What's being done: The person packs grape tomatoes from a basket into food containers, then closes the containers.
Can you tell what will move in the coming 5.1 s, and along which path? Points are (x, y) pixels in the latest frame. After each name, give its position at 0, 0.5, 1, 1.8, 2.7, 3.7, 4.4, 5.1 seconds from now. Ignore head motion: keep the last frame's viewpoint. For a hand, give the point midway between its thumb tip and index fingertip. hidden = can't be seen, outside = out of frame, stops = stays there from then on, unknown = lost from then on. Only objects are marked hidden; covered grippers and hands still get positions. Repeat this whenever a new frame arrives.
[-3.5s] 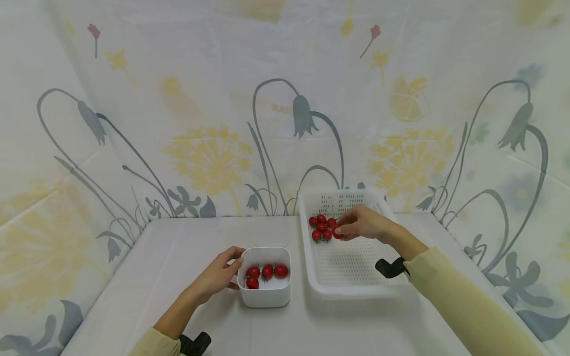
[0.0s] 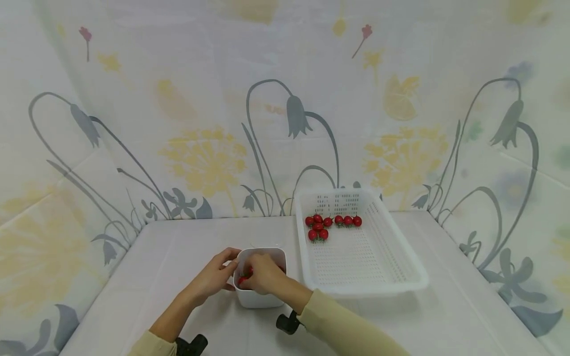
right hand: (245, 281) (247, 282) (247, 283) (257, 276) (291, 255) (332, 218) (335, 221) (327, 231)

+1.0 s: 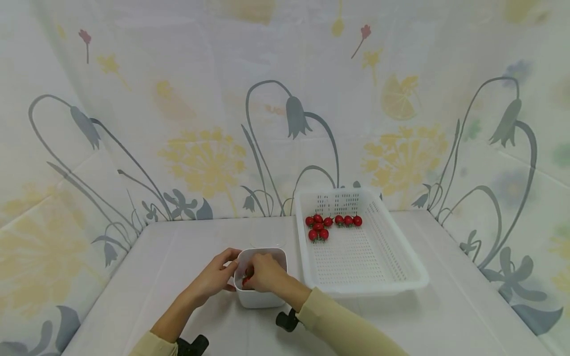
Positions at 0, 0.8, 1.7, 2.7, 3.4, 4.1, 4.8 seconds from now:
right hand: (248, 283) (258, 276) (292, 256) (332, 218) (335, 220) (327, 231) (325, 233)

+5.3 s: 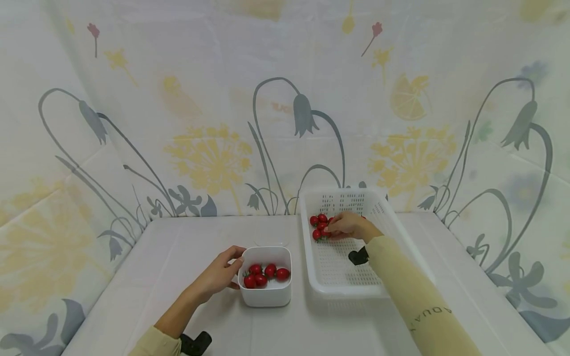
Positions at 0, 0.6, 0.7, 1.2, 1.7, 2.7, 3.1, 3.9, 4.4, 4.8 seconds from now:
red grape tomato: (327, 233) (328, 226) (329, 226) (329, 226) (325, 229) (318, 237) (307, 241) (271, 258) (256, 268) (248, 270)
right hand: (328, 230) (329, 223) (330, 222) (331, 223) (329, 226) (320, 235) (309, 240) (273, 256) (259, 265) (251, 268)

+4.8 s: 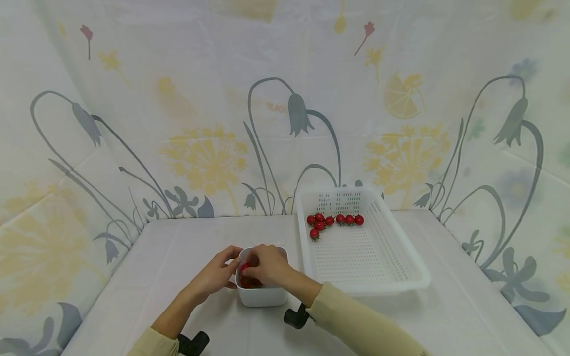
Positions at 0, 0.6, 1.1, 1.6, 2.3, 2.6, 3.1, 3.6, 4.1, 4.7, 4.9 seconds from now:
right hand: (248, 268) (248, 272) (251, 272) (252, 267) (271, 260) (283, 254) (312, 236) (326, 222) (324, 221) (321, 232) (319, 232)

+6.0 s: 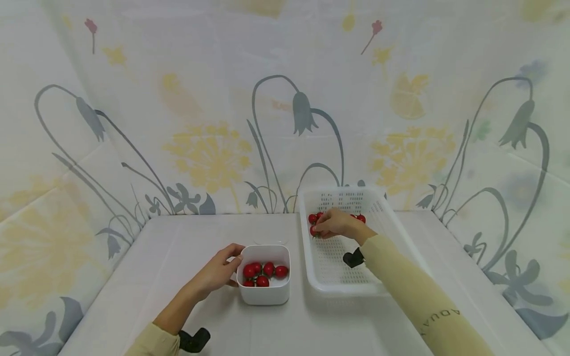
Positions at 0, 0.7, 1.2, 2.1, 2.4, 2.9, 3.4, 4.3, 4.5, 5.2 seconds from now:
red grape tomato: (314, 230) (314, 230) (317, 230) (306, 240) (295, 248) (277, 257) (255, 268) (246, 274) (246, 276) (250, 279)
right hand: (317, 230) (317, 229) (319, 229) (309, 238) (298, 246) (278, 256) (257, 266) (248, 275) stops

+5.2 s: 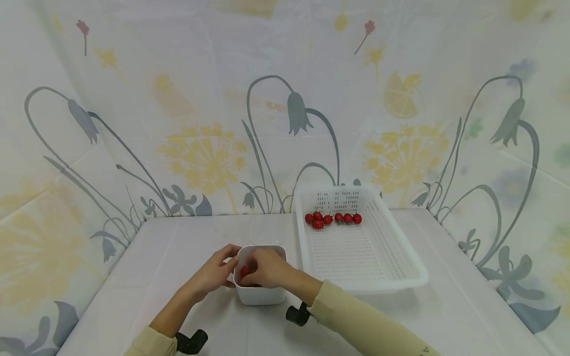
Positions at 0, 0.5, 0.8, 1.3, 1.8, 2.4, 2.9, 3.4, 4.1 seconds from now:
right hand: (247, 276) (271, 257) (289, 245) (313, 231) (322, 221) (323, 223) (322, 227) (322, 230) (316, 232)

